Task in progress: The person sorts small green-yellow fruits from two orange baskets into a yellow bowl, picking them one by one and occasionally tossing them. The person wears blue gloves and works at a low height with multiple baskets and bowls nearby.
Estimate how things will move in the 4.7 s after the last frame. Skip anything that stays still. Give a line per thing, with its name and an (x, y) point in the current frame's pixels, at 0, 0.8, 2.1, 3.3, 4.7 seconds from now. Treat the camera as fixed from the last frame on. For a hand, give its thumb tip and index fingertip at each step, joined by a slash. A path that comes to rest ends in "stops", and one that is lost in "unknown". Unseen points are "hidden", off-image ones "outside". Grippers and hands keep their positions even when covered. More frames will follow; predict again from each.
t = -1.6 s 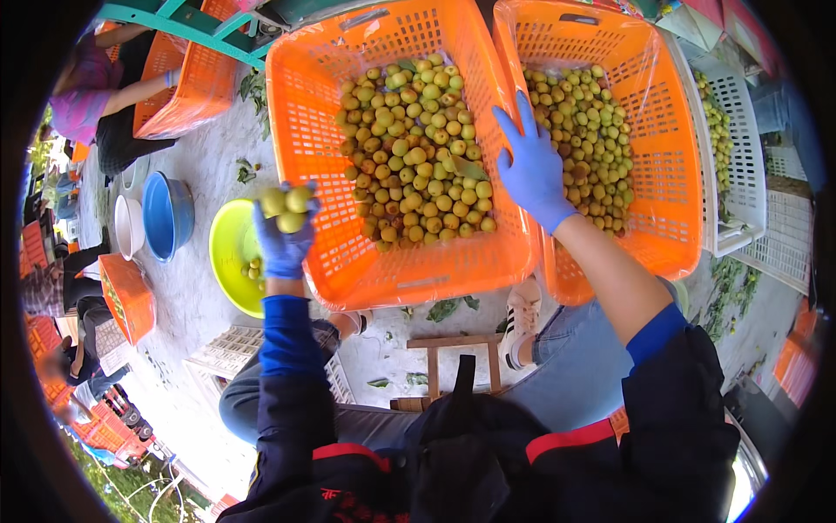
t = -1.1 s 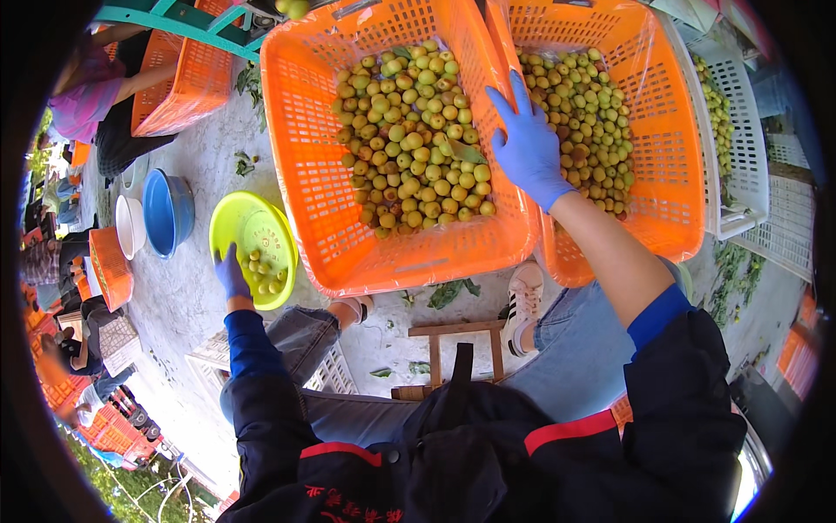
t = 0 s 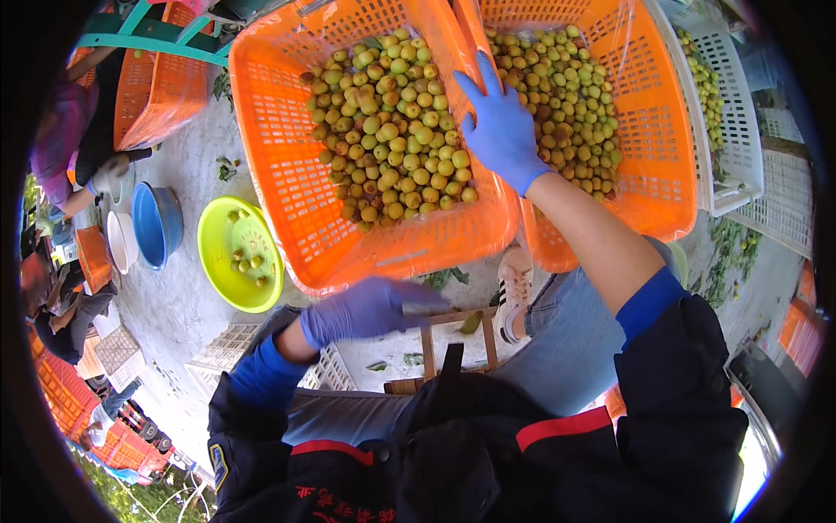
left hand: (425, 323)/(443, 300) (426, 196)/(420, 190) (466, 183)/(462, 172) (304, 252)/(286, 221) (215, 312)/(206, 311)

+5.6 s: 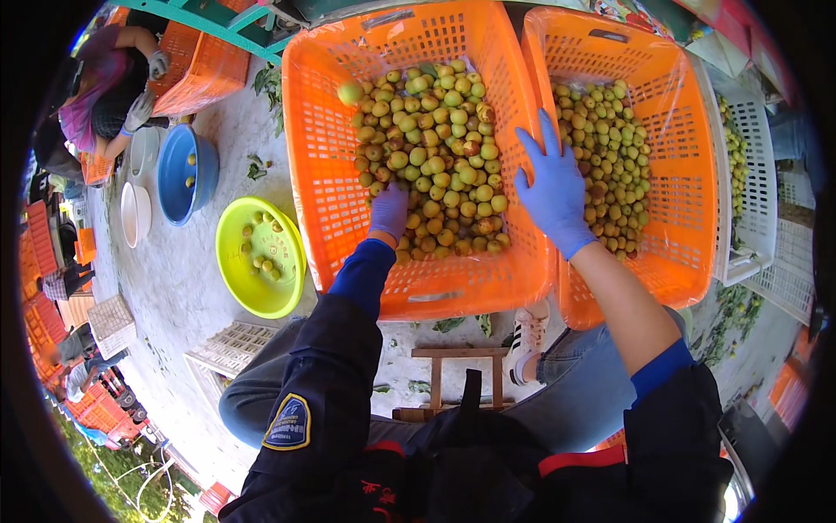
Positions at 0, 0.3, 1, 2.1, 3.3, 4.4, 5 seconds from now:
left hand: (400, 205)/(401, 197) (425, 162)/(424, 157) (441, 164)/(440, 152) (262, 212)/(242, 202) (395, 224)/(396, 220) (434, 215)/(425, 198) (364, 225)/(398, 202)

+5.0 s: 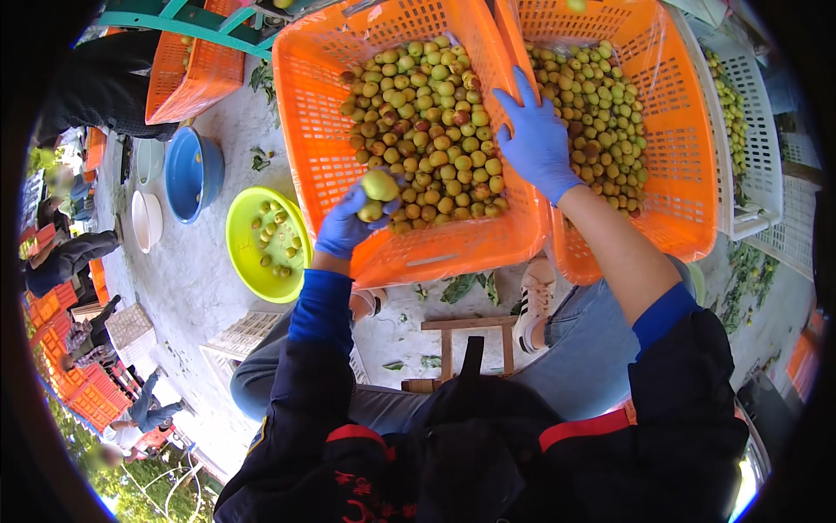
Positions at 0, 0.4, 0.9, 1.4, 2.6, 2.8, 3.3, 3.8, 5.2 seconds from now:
handful of green-yellow fruits: (378, 195) (295, 217) hidden hidden hidden hidden hidden hidden hidden
left hand: (354, 191)/(387, 170) (273, 217)/(290, 195) (258, 241)/(250, 243) (435, 172)/(444, 153) (484, 199)/(487, 194) (490, 210)/(489, 204) (396, 227)/(403, 212) (258, 282)/(244, 274) (408, 164)/(407, 144)
right hand: (509, 127)/(502, 93) (514, 123)/(505, 90) (511, 123)/(502, 91) (505, 126)/(500, 93) (508, 127)/(502, 93) (510, 126)/(503, 94) (511, 125)/(505, 95) (495, 120)/(485, 90) (510, 127)/(503, 95)

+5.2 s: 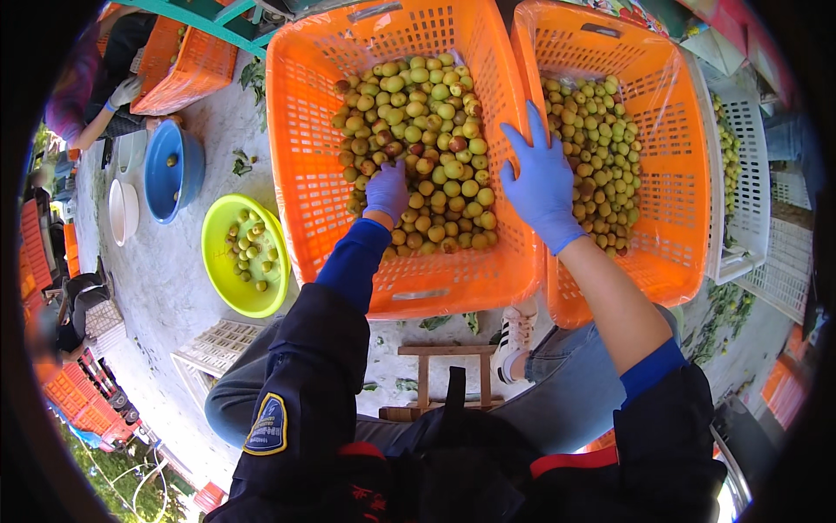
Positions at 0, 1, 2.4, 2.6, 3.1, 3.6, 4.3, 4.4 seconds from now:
handful of green-yellow fruits: hidden hidden (476, 242) (477, 242) (474, 244) (459, 240) (236, 297) (239, 293)
left hand: (398, 185)/(399, 164) (467, 200)/(474, 182) (499, 236)/(492, 229) (500, 232)/(497, 236) (494, 231)/(493, 247) (466, 225)/(475, 240) (218, 288)/(227, 275) (217, 286)/(227, 272)

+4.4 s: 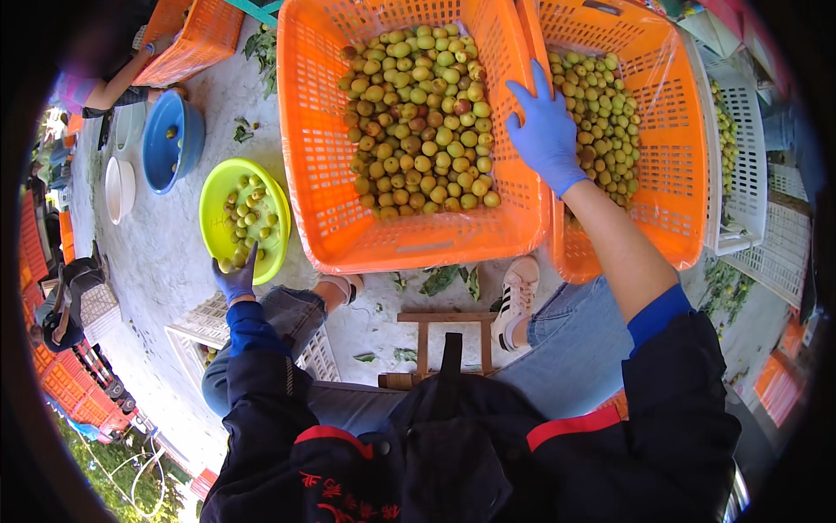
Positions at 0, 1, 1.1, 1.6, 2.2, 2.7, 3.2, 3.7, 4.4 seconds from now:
small yellow fruit: hidden hidden (484, 178) (174, 332) hidden hidden hidden hidden hidden
left hand: (215, 251)/(225, 238) (490, 178)/(488, 169) (484, 184)/(478, 170) (183, 328)/(181, 327) (406, 74)/(407, 60) (428, 57)/(440, 40) (429, 57)/(440, 43) (447, 78)/(438, 63) (228, 226)/(222, 215)
right hand: (519, 115)/(515, 87) (516, 121)/(515, 92) stops

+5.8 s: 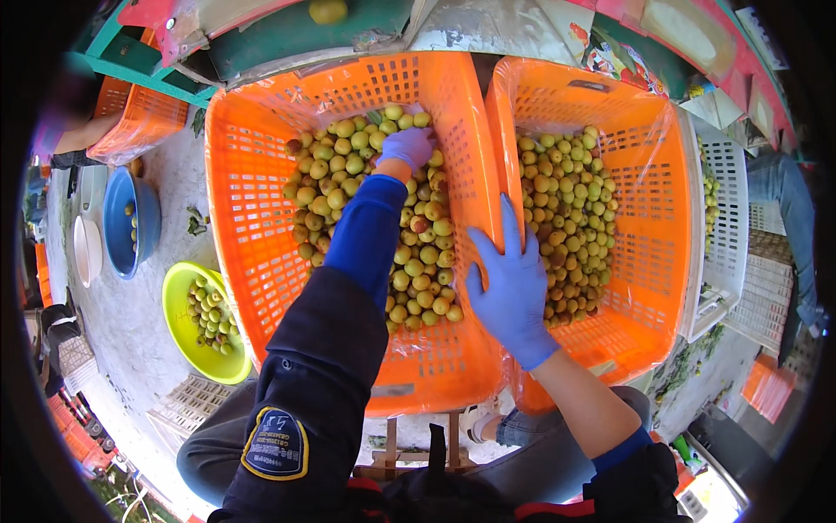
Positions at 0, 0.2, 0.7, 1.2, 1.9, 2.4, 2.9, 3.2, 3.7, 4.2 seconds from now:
handful of green-yellow fruits: hidden hidden hidden hidden (330, 205) (313, 235) (191, 332) hidden hidden hidden
left hand: (438, 142)/(434, 138) (452, 159)/(447, 151) (448, 185)/(448, 178) (453, 241)/(450, 221) (332, 215)/(327, 183) (311, 221)/(318, 201) (181, 314)/(195, 310) (201, 270)/(185, 255) (317, 236)/(317, 224) (363, 193)/(369, 178)
right hand: (479, 268)/(479, 232) (486, 267)/(487, 233) (485, 263)/(486, 229) (484, 262)/(486, 228) (484, 260)/(486, 227) (485, 257)/(486, 225) (489, 250)/(490, 226) (487, 252)/(489, 224) (482, 255)/(483, 227) (481, 257)/(482, 228)

